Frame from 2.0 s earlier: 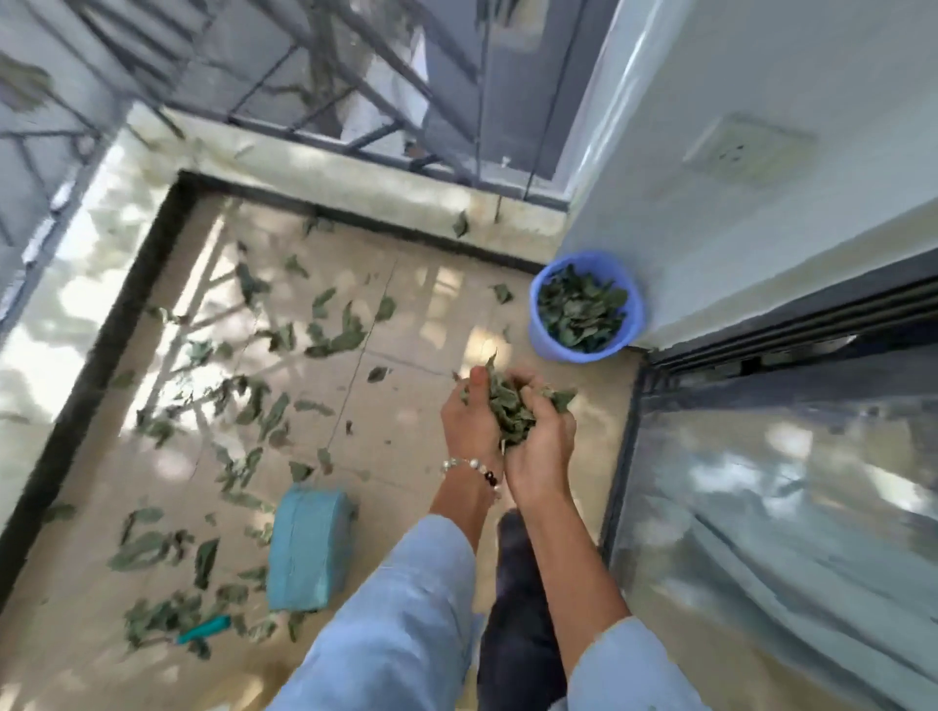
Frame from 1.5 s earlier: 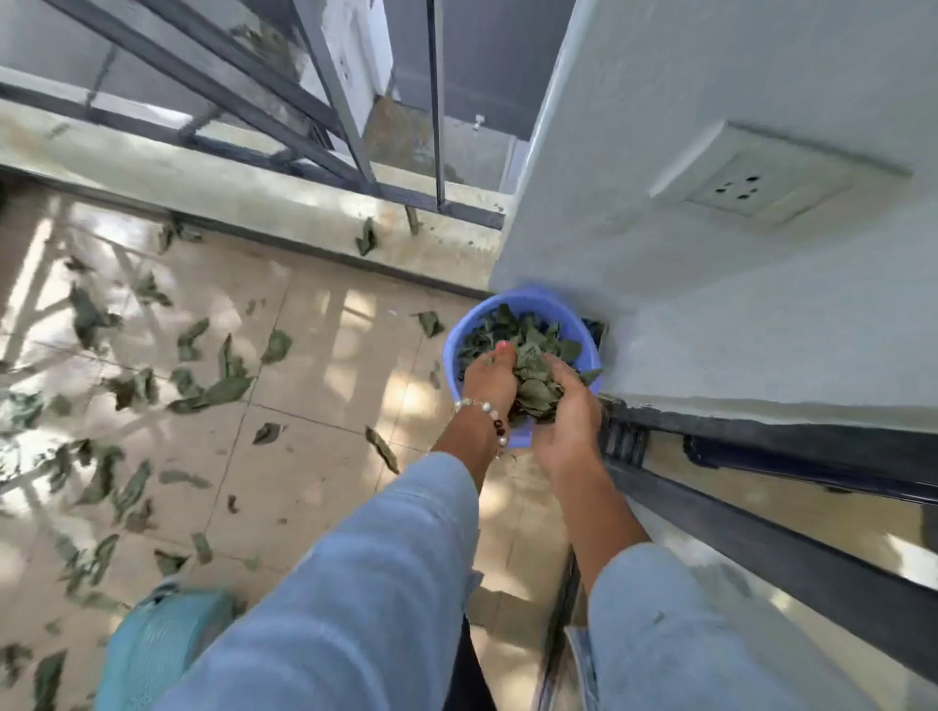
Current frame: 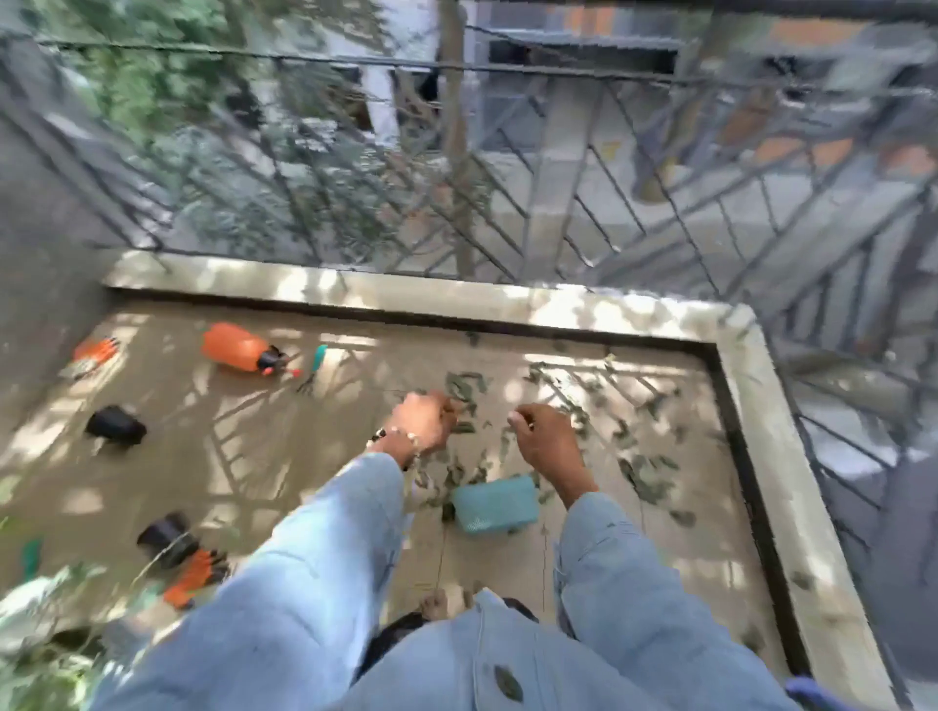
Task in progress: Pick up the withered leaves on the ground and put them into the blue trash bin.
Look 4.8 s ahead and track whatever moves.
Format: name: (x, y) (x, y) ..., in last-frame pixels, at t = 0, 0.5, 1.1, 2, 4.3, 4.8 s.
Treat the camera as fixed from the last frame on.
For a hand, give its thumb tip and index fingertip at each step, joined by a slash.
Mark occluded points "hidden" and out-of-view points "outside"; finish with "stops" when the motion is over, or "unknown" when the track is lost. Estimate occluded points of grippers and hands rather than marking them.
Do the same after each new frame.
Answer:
left hand: (444, 415)/(445, 413) (250, 465)/(250, 465) (160, 360)/(167, 361) (300, 218)/(306, 222) unknown
right hand: (507, 415)/(510, 435) (326, 399)/(343, 408) (237, 342)/(247, 349) (348, 234)/(353, 243) (474, 343)/(477, 340) (474, 351)/(476, 352)

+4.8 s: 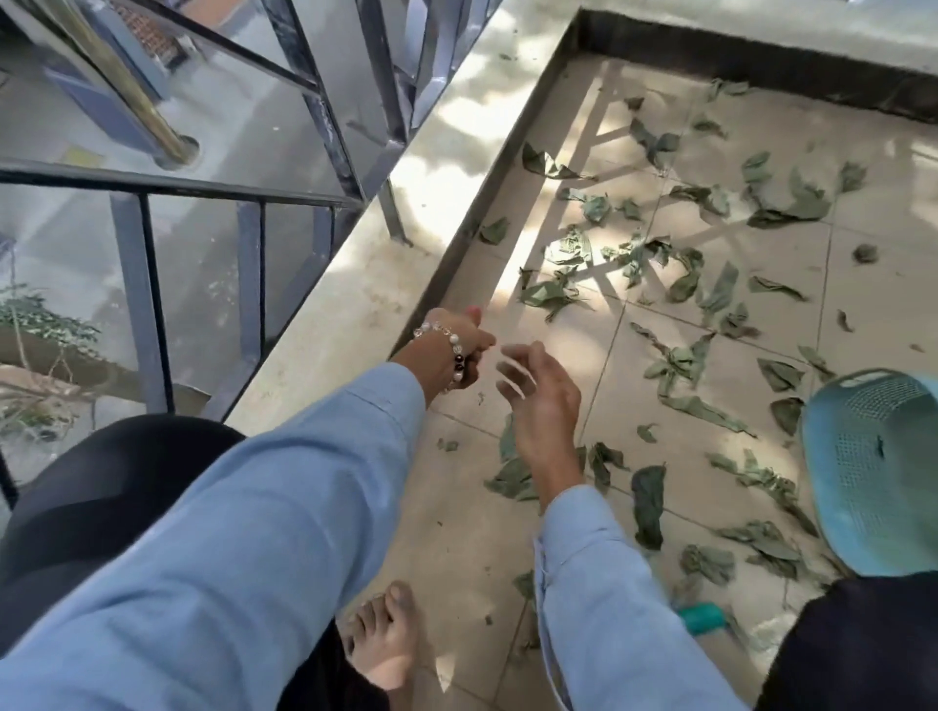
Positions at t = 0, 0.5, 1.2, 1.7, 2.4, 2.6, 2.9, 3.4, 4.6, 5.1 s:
bunch of withered leaves: (444, 382) (396, 388) (417, 384) (598, 338) (618, 363) (623, 370) (649, 412) hidden hidden hidden
broad withered green leaf: (510, 479) (510, 479) (510, 479) (510, 479) (520, 474) (545, 476) (661, 419) hidden hidden hidden
right hand: (490, 399)/(490, 396) (498, 444)/(490, 436) (540, 431)/(526, 424) (612, 308)/(626, 306) (522, 491)/(524, 460) (532, 499)/(527, 483) (657, 432)/(686, 430) (650, 411)/(641, 387) (698, 432)/(706, 402) (666, 507)/(695, 494)

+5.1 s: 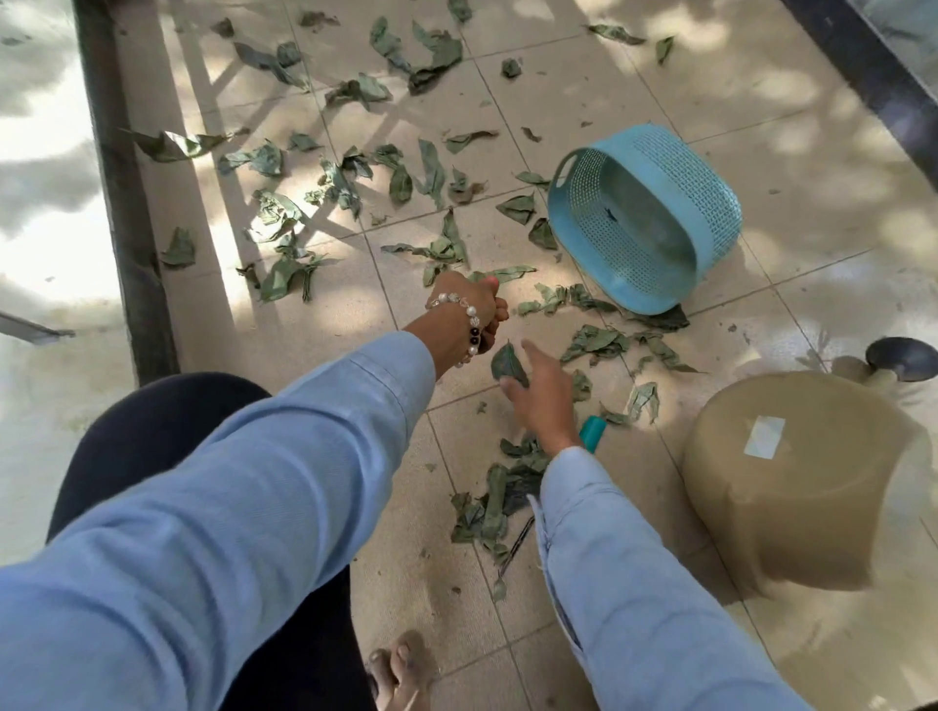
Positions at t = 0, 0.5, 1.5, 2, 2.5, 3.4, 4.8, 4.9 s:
bunch of withered leaves: hidden (503, 354) (531, 363) (560, 375) (567, 350) (520, 344) (534, 347) (533, 349)
long dark withered leaf: (509, 365) (542, 368) hidden hidden hidden hidden hidden hidden
clump of curled leaves: (481, 513) (481, 513) (473, 504) (598, 402) hidden hidden hidden hidden
left hand: (476, 286)/(494, 301) (492, 338)/(501, 340) (549, 317)/(553, 344) (535, 351)/(531, 358) (524, 356)/(525, 365) (535, 271)/(519, 305) (564, 286)/(546, 321) (567, 294)/(543, 320)
right hand: (510, 378)/(523, 349) (542, 341)/(551, 331) (478, 516)/(470, 497) (600, 370)/(617, 356) (583, 339)/(570, 318) (562, 329)/(555, 329) (537, 412)/(536, 397) (530, 436)/(523, 416)

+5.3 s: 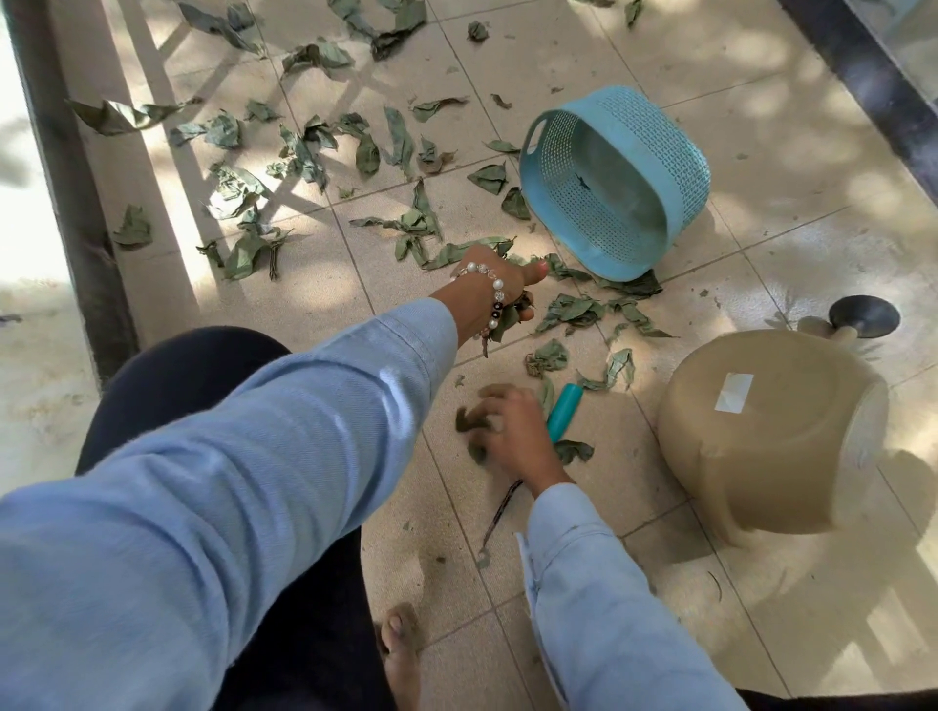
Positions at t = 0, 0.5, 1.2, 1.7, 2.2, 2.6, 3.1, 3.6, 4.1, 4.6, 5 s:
bunch of withered leaves: (509, 314) (509, 322) (517, 311) (551, 326) (584, 340) (599, 345) (572, 319) (543, 334) (482, 308) (492, 302) (483, 300)
clump of curled leaves: (476, 428) (533, 359) hidden hidden hidden hidden hidden hidden hidden hidden hidden
small crumpled leaf: (547, 358) (547, 358) (547, 358) (547, 358) (547, 358) (547, 358) (547, 358) (547, 358) (547, 358) (537, 356) (514, 359)
left hand: (546, 267)/(524, 287) (551, 285)/(519, 304) (545, 256)/(537, 291) unknown
right hand: (473, 432)/(469, 422) (532, 366)/(547, 354) (538, 353)/(537, 341) (529, 390)/(533, 375) (606, 318)/(609, 305) (642, 370)/(626, 360) (596, 411)/(603, 401) (570, 323)/(566, 299) (604, 376)/(613, 354) (533, 362)/(548, 340) (522, 370)/(511, 360)

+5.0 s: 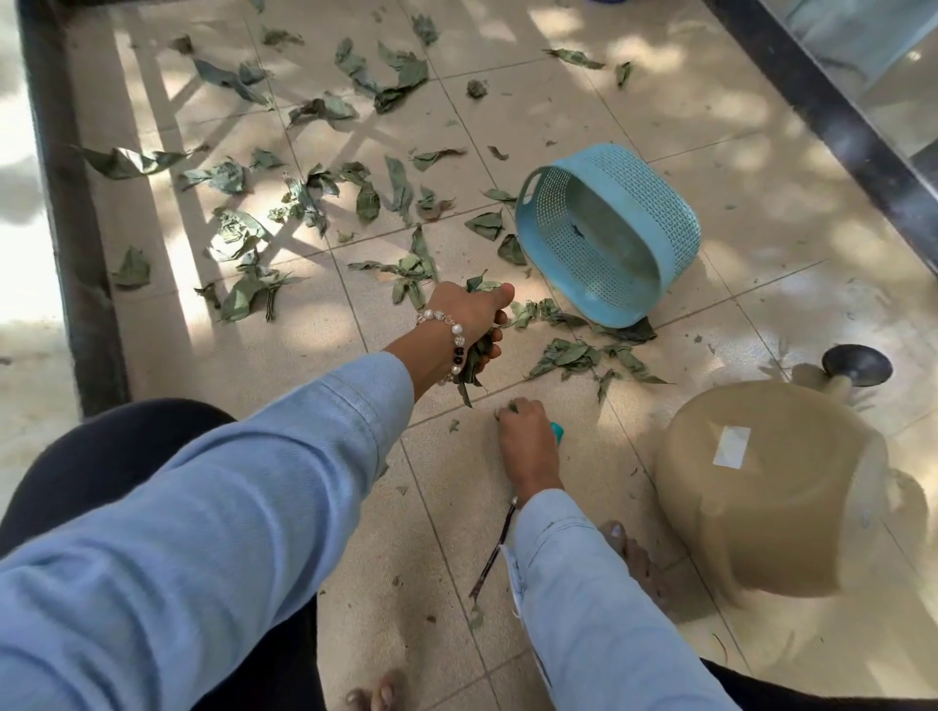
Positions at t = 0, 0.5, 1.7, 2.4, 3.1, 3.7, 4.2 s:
bunch of withered leaves: (478, 349) (516, 342) (503, 340) (496, 339) (502, 348) (513, 313) hidden
small crumpled leaf: (509, 409) (528, 338) hidden hidden hidden hidden hidden
folded withered leaf: (564, 358) (564, 358) (564, 358) (556, 365) (570, 399) (587, 308) hidden
left hand: (510, 285)/(499, 321) (501, 260)/(498, 309) (512, 273)/(505, 308) (511, 273)/(498, 307) (519, 280)/(510, 313) (475, 248)/(503, 277) unknown
right hand: (516, 416)/(506, 405) (527, 336)/(534, 321) (601, 394)/(595, 391) (530, 371)/(522, 362) (574, 402)/(570, 394) (571, 306)/(586, 288) unknown

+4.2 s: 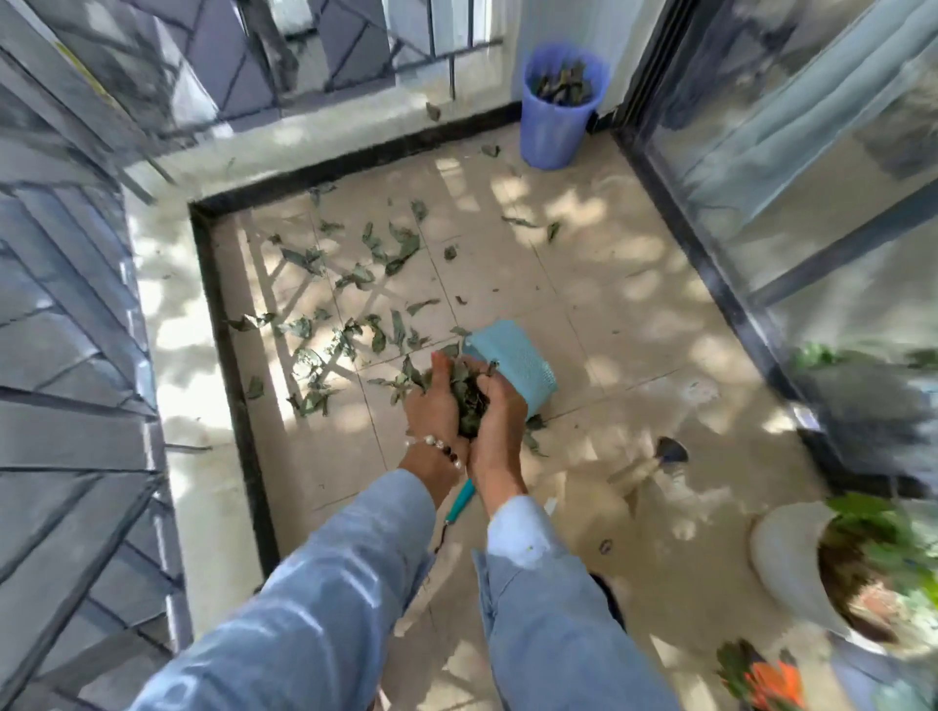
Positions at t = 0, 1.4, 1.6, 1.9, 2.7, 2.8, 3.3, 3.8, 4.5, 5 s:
bunch of withered leaves: (466, 393) outside outside outside hidden hidden hidden hidden hidden hidden
left hand: (448, 349)/(465, 369) outside outside outside (547, 12)/(554, 18) outside/(550, 5) outside (511, 88)/(515, 94) (481, 177)/(481, 184) (483, 181)/(480, 199)
right hand: (478, 379)/(464, 365) outside outside outside (594, 31)/(581, 44) (594, 6)/(584, 15) outside (592, 93)/(582, 102) (534, 228)/(527, 231) (501, 212)/(501, 209)

